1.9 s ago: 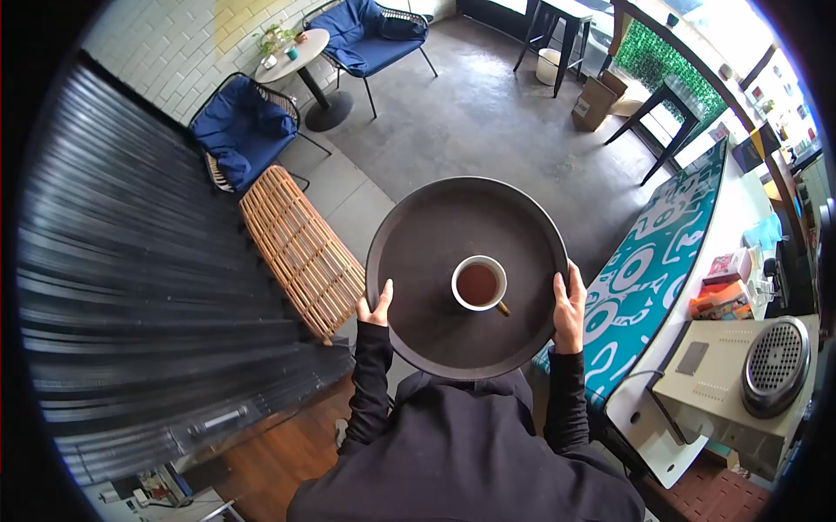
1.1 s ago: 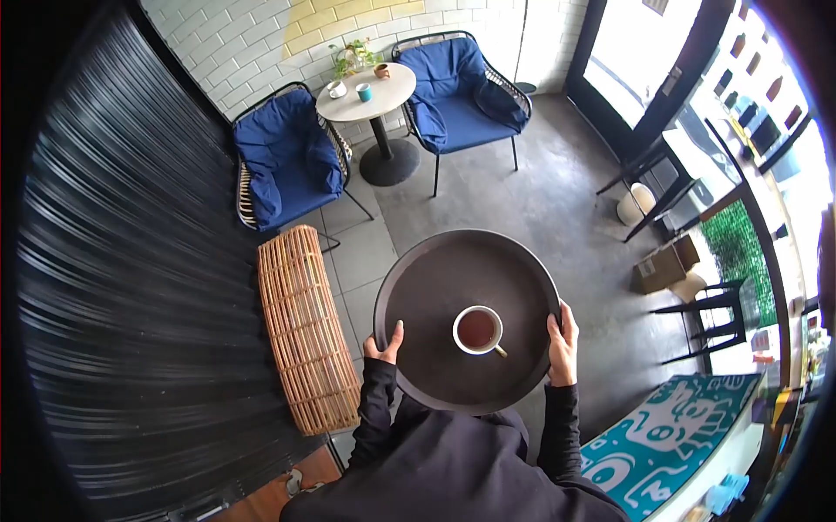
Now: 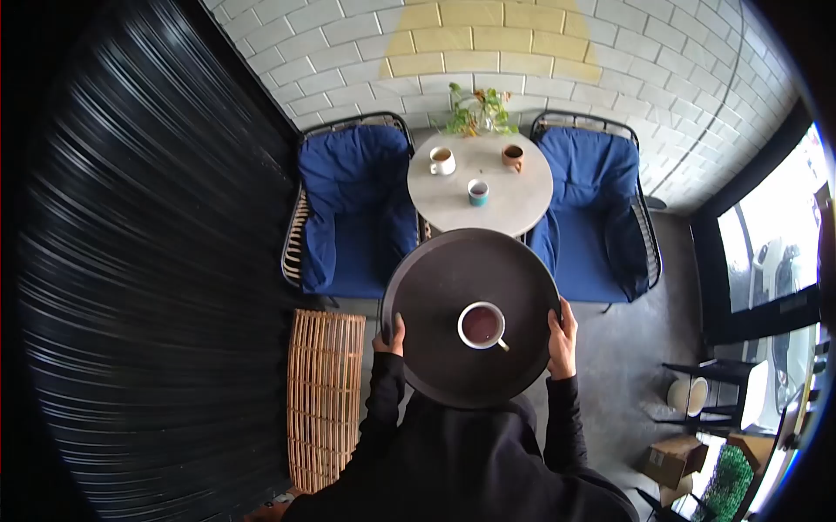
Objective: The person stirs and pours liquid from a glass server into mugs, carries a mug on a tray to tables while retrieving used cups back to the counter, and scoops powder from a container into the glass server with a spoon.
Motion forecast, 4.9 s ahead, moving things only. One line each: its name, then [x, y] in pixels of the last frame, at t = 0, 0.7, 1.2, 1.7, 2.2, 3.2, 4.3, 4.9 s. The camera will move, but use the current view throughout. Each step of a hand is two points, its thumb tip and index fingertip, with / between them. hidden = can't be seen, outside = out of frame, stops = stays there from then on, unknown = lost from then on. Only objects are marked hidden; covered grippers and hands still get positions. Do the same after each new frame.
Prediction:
round dark serving tray: [472, 317] [455, 181] [429, 169] [396, 211] [407, 217] [432, 201] [415, 226] [415, 228]
white mug with gold handle: [482, 325] [455, 194] [417, 180] [385, 227] [401, 235] [444, 154] [521, 157] [521, 163]
brown ceramic mug: [512, 157] [512, 157] [512, 157] [506, 162] [483, 169] stops
left hand: [400, 316]/[400, 322] [391, 192]/[394, 214] [371, 164]/[372, 183] [351, 226]/[358, 244] [365, 237]/[372, 254] [377, 215]/[379, 231] [368, 247]/[378, 270] [366, 247]/[377, 271]
right hand: [552, 311]/[553, 296] [517, 170]/[515, 172] [513, 160]/[529, 156] [497, 173]/[515, 155] [476, 182]/[492, 158] [451, 156]/[441, 126] [508, 156]/[523, 143] [496, 165]/[501, 164]

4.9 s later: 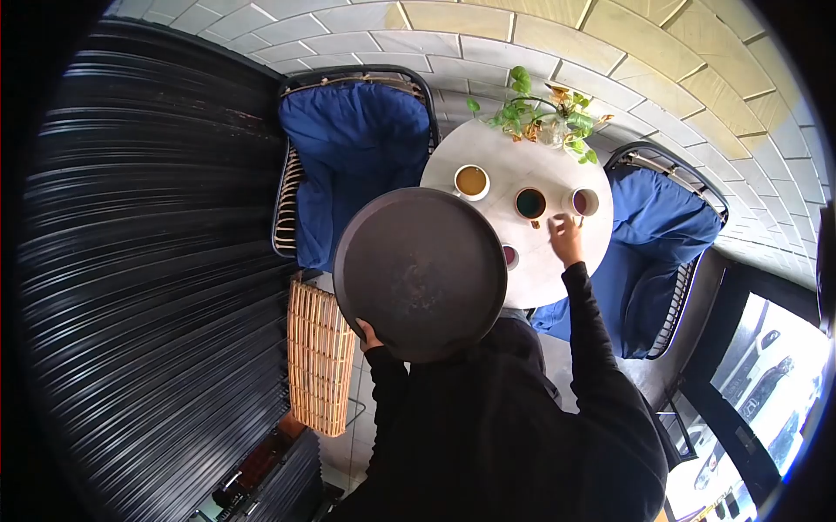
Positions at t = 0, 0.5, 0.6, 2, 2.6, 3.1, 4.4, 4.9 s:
round dark serving tray: [419, 274] [411, 272] [410, 269] [553, 440] [569, 490] [626, 487] [622, 443] [621, 449]
brown ceramic mug: [530, 204] [529, 203] [531, 206] [566, 500] [573, 519] [625, 520] [641, 449] [643, 455]
left hand: [355, 317]/[370, 322] [350, 314]/[364, 317] [349, 309]/[362, 313] [564, 407]/[548, 401] [595, 472]/[582, 465] [652, 470]/[641, 465] [636, 434]/[624, 430] [634, 434]/[625, 433]
right hand: [547, 219]/[554, 214] [530, 222]/[524, 225] [532, 223]/[527, 227] [548, 501]/[541, 500] [559, 520]/[554, 518] [613, 521]/[612, 519] [637, 448]/[634, 448] [643, 456]/[643, 455]

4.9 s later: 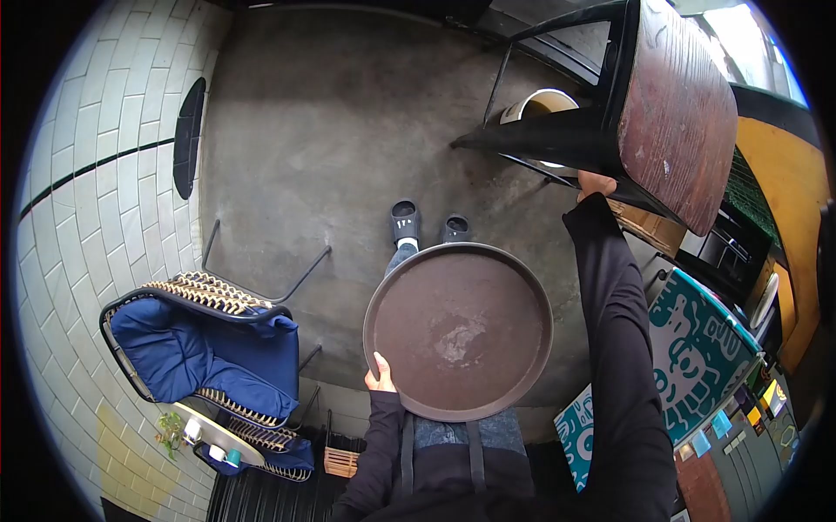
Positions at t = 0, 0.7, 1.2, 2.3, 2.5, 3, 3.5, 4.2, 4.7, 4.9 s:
round dark serving tray: [457, 331] [422, 319] [512, 368] outside outside outside outside outside outside outside
brown ceramic mug: [572, 179] [587, 197] [612, 453] outside outside outside outside outside outside outside
left hand: [376, 355]/[385, 355] [337, 333]/[351, 338] [441, 341]/[431, 338] [598, 516]/[591, 516] [596, 520]/[590, 520] outside outside outside outside outside
right hand: [597, 151]/[598, 143] [589, 212]/[581, 214] [592, 475]/[573, 474] outside outside outside outside outside outside outside

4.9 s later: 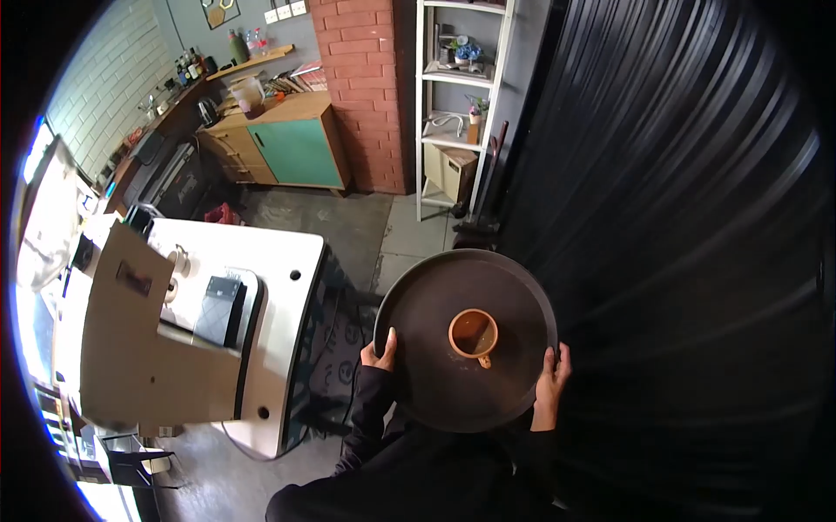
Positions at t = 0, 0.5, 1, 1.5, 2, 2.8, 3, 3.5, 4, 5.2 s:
round dark serving tray: [466, 341] [439, 204] [361, 162] [341, 130] [298, 117] [289, 118] [287, 107] [294, 110] stops
brown ceramic mug: [473, 334] [447, 194] [364, 157] [338, 130] [299, 118] [291, 118] [290, 108] [292, 100] [272, 105] [200, 258]
left hand: [393, 331]/[395, 348] [375, 201]/[380, 220] [317, 186]/[327, 199] [308, 162]/[321, 169] [270, 142]/[277, 147] [264, 131]/[270, 137] [266, 126]/[272, 133] [277, 125]/[274, 136] [243, 152]/[246, 156] [214, 239]/[215, 249]
right hand: [550, 348]/[555, 340] [509, 194]/[512, 191] [409, 133]/[409, 135] [371, 103]/[370, 101] [330, 98]/[332, 97] [318, 107]/[320, 106] [308, 92]/[307, 87] [294, 99]/[296, 101] [277, 106]/[277, 110] [196, 241]/[205, 238]

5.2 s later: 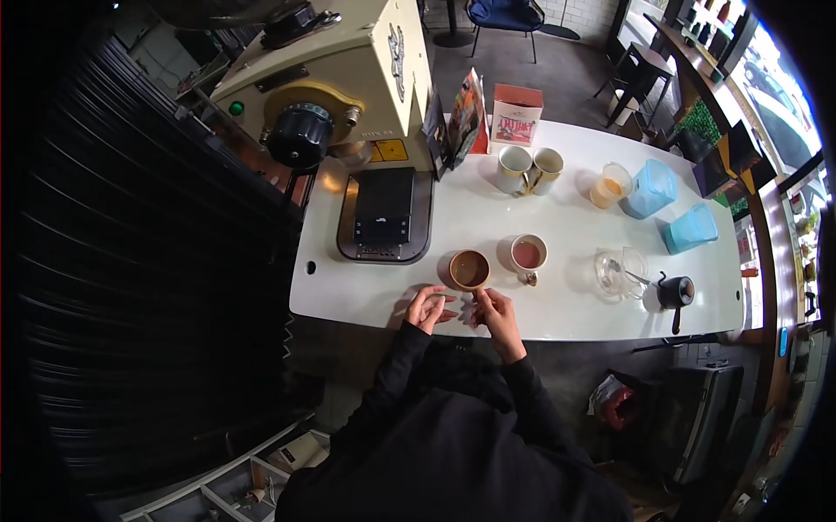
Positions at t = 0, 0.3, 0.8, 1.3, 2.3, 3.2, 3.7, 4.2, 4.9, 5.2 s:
round dark serving tray: outside outside outside outside outside outside outside outside [436, 447] [352, 398]
brown ceramic mug: [469, 270] [453, 231] [451, 203] stops
cream mug with ornamented handle: [528, 254] [528, 254] [528, 254] [528, 254] [590, 369] outside outside outside [427, 477] [366, 397]
left hand: [441, 300]/[442, 289] [427, 289]/[429, 280] [438, 273]/[441, 266] [478, 282]/[483, 276] [541, 342]/[545, 344] outside outside outside/[502, 519] [389, 403]/[378, 396] [292, 370]/[296, 367]
right hand: [481, 291]/[472, 303] [462, 247]/[455, 260] [458, 248]/[470, 238] [546, 283]/[542, 280] [583, 395]/[568, 397] outside outside outside [414, 496]/[410, 496] [350, 447]/[357, 447]

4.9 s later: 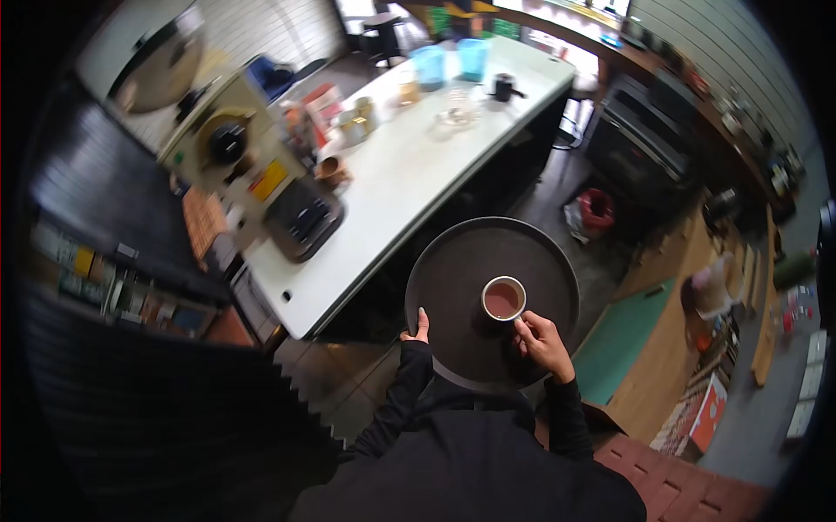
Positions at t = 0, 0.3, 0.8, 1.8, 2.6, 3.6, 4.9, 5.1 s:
round dark serving tray: [492, 304] [396, 336] [294, 384] [198, 323] [185, 236] [216, 138] [309, 30] [321, 20]
cream mug with ornamented handle: [503, 299] [402, 328] [293, 376] [197, 320] [186, 234] [216, 135] [311, 27] [324, 17]
left hand: [423, 308]/[417, 331] [335, 367]/[342, 380] [283, 430]/[298, 437] [185, 347]/[197, 361] [171, 252]/[177, 258] [206, 150]/[207, 147] [289, 42]/[295, 43] [304, 30]/[308, 31]
right hand: [517, 321]/[518, 333] [420, 327]/[427, 326] [294, 318]/[299, 322] [205, 286]/[211, 292] [199, 214]/[200, 219] [227, 124]/[230, 127] [325, 21]/[323, 24] [336, 12]/[336, 14]

